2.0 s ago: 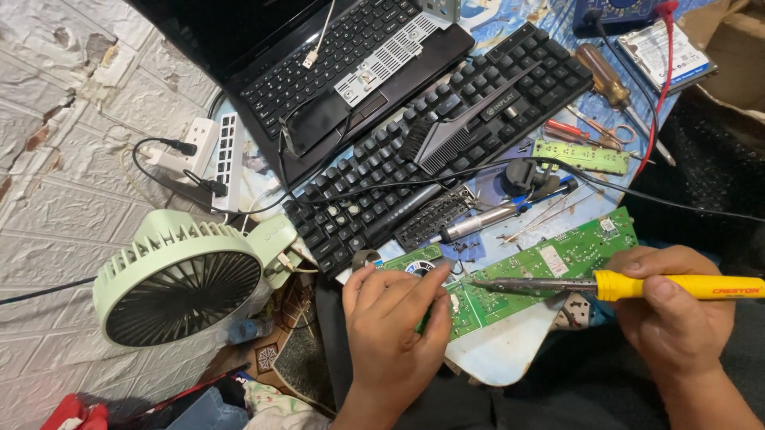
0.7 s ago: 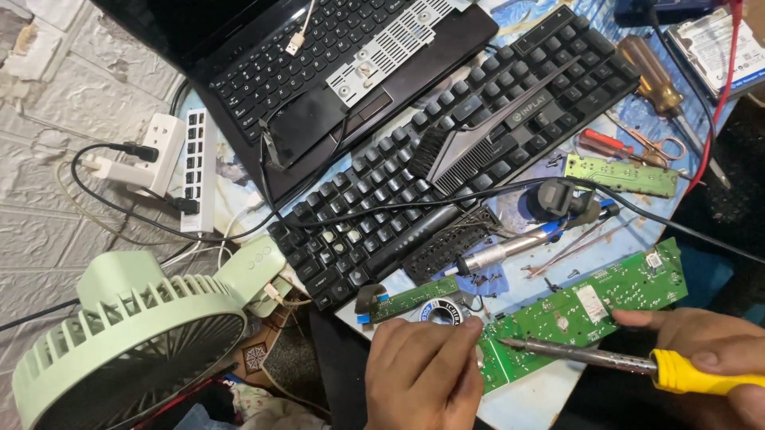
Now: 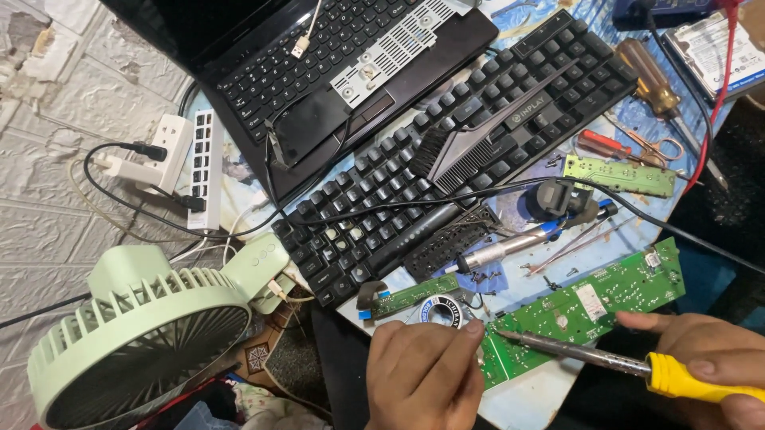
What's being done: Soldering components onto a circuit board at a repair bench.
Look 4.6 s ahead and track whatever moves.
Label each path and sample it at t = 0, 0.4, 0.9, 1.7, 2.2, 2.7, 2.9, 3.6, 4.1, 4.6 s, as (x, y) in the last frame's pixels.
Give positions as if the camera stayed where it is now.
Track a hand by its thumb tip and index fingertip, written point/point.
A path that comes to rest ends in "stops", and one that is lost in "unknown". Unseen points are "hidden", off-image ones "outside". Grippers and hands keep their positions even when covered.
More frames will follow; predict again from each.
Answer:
yellow-handled soldering iron: (657, 373) (651, 368) (647, 366) stops
left hand: (475, 347)/(478, 326) (474, 342)/(483, 312) (476, 342)/(484, 309) (474, 341)/(477, 306) (474, 341)/(476, 307) (476, 339)/(479, 302) (477, 339)/(480, 297) (480, 338)/(481, 295) (478, 339)/(475, 297) (479, 338)/(472, 295)
right hand: (730, 385)/(693, 364) (724, 380)/(684, 358) (711, 372)/(677, 356) (711, 373)/(675, 351) (718, 372)/(678, 352) (710, 371)/(677, 348) (711, 372)/(675, 347) (711, 371)/(675, 346) (718, 371)/(680, 348) (708, 372)/(674, 346)

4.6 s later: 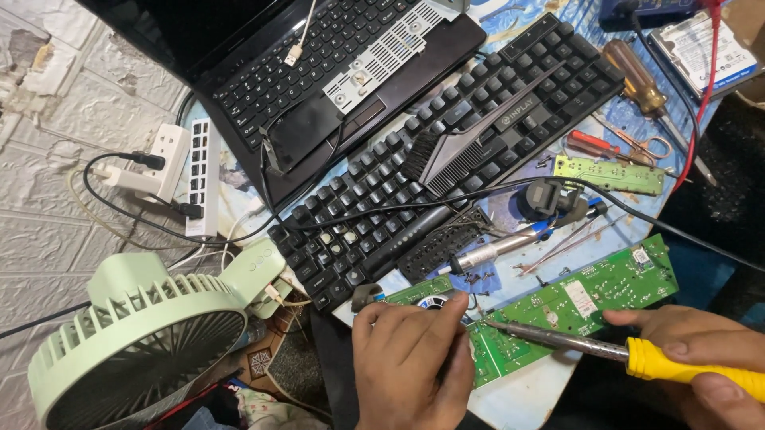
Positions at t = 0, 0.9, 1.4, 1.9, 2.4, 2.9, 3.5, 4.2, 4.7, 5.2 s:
yellow-handled soldering iron: (637, 357) (639, 355) (637, 355) (645, 350) (637, 351) (655, 349) (639, 352) (643, 350) (647, 351) (638, 350)
right hand: (699, 368)/(665, 343) (705, 365)/(670, 340) (703, 365)/(667, 340) (709, 359)/(675, 332) (702, 358)/(667, 336) (724, 354)/(682, 331) (700, 361)/(668, 335) (710, 355)/(674, 332) (713, 354)/(679, 331) (699, 355)/(669, 329)

